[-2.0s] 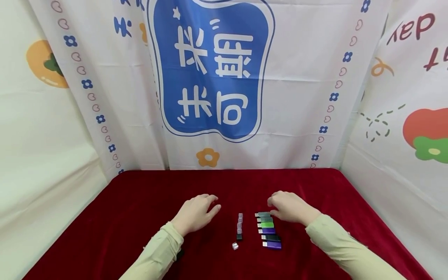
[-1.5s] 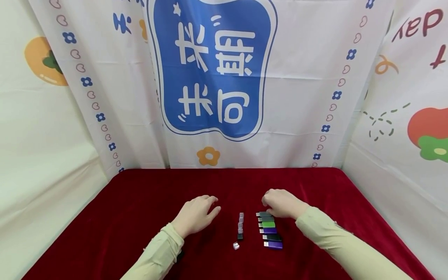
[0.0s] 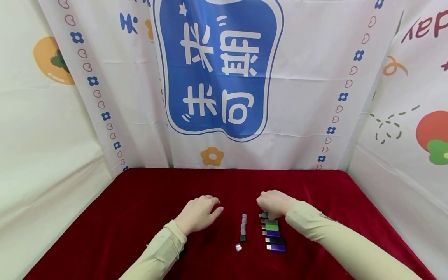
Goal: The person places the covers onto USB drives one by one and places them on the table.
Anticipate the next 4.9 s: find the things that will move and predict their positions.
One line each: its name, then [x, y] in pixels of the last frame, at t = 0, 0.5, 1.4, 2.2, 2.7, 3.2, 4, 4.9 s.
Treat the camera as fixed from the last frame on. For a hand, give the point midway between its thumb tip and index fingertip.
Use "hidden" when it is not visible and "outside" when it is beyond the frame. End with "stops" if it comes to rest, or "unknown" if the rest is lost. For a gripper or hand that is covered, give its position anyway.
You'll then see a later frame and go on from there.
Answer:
gray USB drive: [265, 215] [268, 205] [274, 197] [273, 198] [275, 196] stops
left hand: [215, 206] [216, 205] [222, 204] [230, 204] [239, 210] [240, 214] stops
right hand: [262, 212] [266, 208] [269, 203] [268, 202] [270, 201] stops

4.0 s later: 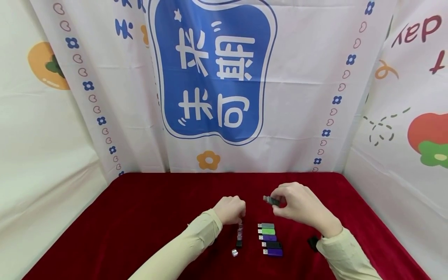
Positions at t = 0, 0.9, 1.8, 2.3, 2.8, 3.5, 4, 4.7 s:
clear USB cap: [240, 220] hidden hidden [252, 202] [255, 195] [254, 195] [257, 197] [257, 196]
left hand: [236, 219] [236, 219] [239, 210] [246, 204] [250, 197] [250, 197] [253, 200] [253, 199]

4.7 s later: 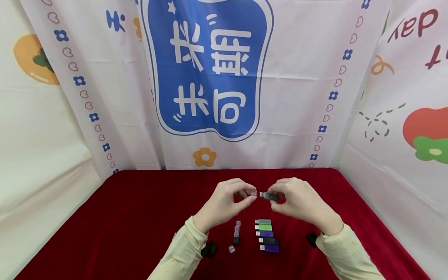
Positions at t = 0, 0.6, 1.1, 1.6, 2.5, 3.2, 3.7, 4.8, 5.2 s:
gray USB drive: [269, 196] [268, 196] [266, 198] [264, 199] [262, 201] [262, 200] [262, 206] [261, 210] [259, 210]
clear USB cap: [254, 193] [253, 193] [255, 195] [257, 197] [256, 200] [256, 199] [254, 206] [257, 210] [256, 210]
left hand: [249, 196] [249, 196] [250, 198] [251, 200] [252, 202] [252, 201] [244, 202] [235, 207] [234, 209]
right hand: [264, 199] [263, 200] [262, 201] [260, 203] [258, 205] [257, 204] [258, 211] [259, 212] [260, 205]

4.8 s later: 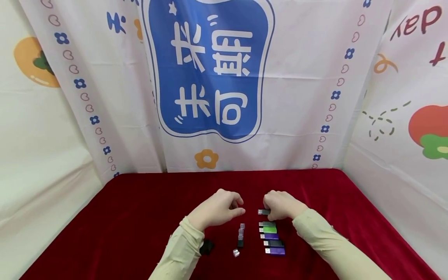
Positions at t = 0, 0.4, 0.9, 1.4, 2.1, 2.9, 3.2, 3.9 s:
gray USB drive: [267, 224] [267, 224] [267, 224] [267, 224] [266, 223] [266, 221] [266, 211] [276, 202]
left hand: [238, 209] [238, 211] [236, 214] [236, 216] [235, 218] stops
right hand: [263, 214] [264, 207] [263, 219] [261, 223] [264, 221] [263, 223] [264, 214] [271, 207]

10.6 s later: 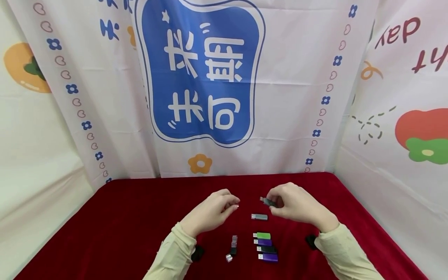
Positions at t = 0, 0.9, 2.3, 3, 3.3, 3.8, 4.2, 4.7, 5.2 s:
gray USB drive: [267, 201] [267, 202] [258, 211] [259, 211] [259, 212] [257, 213] stops
clear USB cap: [237, 205] [237, 206] hidden [249, 210] [251, 211] stops
right hand: [264, 207] [262, 207] [254, 215] [254, 216] [253, 216] [253, 217] [252, 218] [251, 219] [248, 219]

